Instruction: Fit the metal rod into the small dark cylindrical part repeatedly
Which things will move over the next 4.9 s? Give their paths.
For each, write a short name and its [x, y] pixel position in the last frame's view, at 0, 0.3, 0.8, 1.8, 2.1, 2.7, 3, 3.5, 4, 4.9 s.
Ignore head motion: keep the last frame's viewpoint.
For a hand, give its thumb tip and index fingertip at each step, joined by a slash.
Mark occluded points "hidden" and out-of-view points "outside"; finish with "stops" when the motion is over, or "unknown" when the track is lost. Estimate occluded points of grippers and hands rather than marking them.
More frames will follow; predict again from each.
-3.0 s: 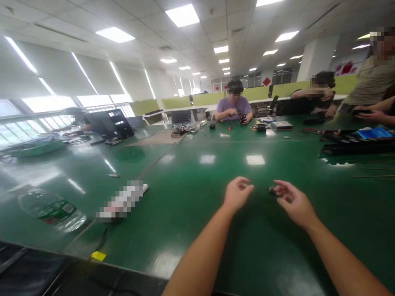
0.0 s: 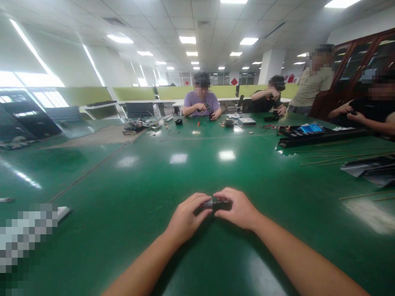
right hand: [217, 214]/[213, 198] [218, 214]/[215, 200] [215, 212]/[212, 206] [216, 210]/[214, 208] [216, 210]/[214, 208] [218, 208]/[215, 205] [218, 208]/[216, 205] [219, 207]/[217, 204] stops

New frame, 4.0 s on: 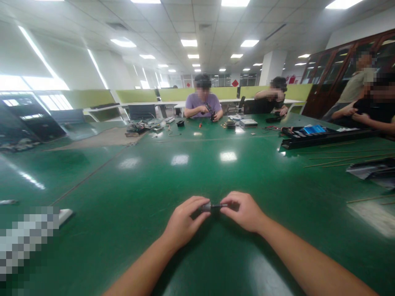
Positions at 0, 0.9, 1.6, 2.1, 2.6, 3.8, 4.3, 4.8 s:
dark cylindrical part with metal rod: [209, 207] [208, 206] [155, 191] hidden hidden hidden hidden hidden
left hand: [208, 213]/[211, 203] [207, 211]/[210, 202] [157, 197]/[158, 189] unknown
right hand: [222, 209]/[220, 207] [224, 208]/[222, 205] [231, 196]/[230, 194] [227, 199]/[226, 196] [220, 208]/[217, 208] [223, 200]/[216, 214] [222, 205]/[215, 215] [221, 209]/[217, 209]

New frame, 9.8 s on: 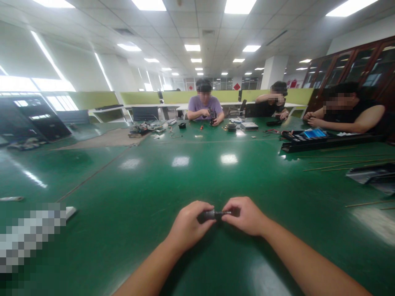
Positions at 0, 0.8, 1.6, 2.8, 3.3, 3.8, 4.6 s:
dark cylindrical part with metal rod: [213, 215] [213, 213] [211, 211] [180, 189] [144, 217] [64, 278] [64, 278]
left hand: [212, 221]/[213, 212] [210, 219]/[212, 209] [209, 216]/[211, 208] [185, 191]/[179, 184] unknown
right hand: [224, 218]/[224, 217] [225, 216]/[225, 215] [225, 214]/[225, 213] [227, 209]/[226, 207] [225, 212]/[225, 208] [222, 221]/[217, 216] [225, 226]/[215, 217]

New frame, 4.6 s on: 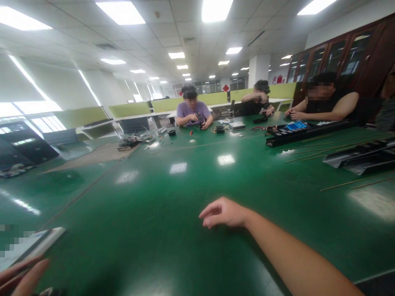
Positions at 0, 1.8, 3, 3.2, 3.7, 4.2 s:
dark cylindrical part with metal rod: hidden [101, 226] [200, 215] stops
right hand: [205, 226]/[199, 219] [208, 225]/[202, 216] [210, 225]/[206, 214] [209, 226]/[205, 215] stops

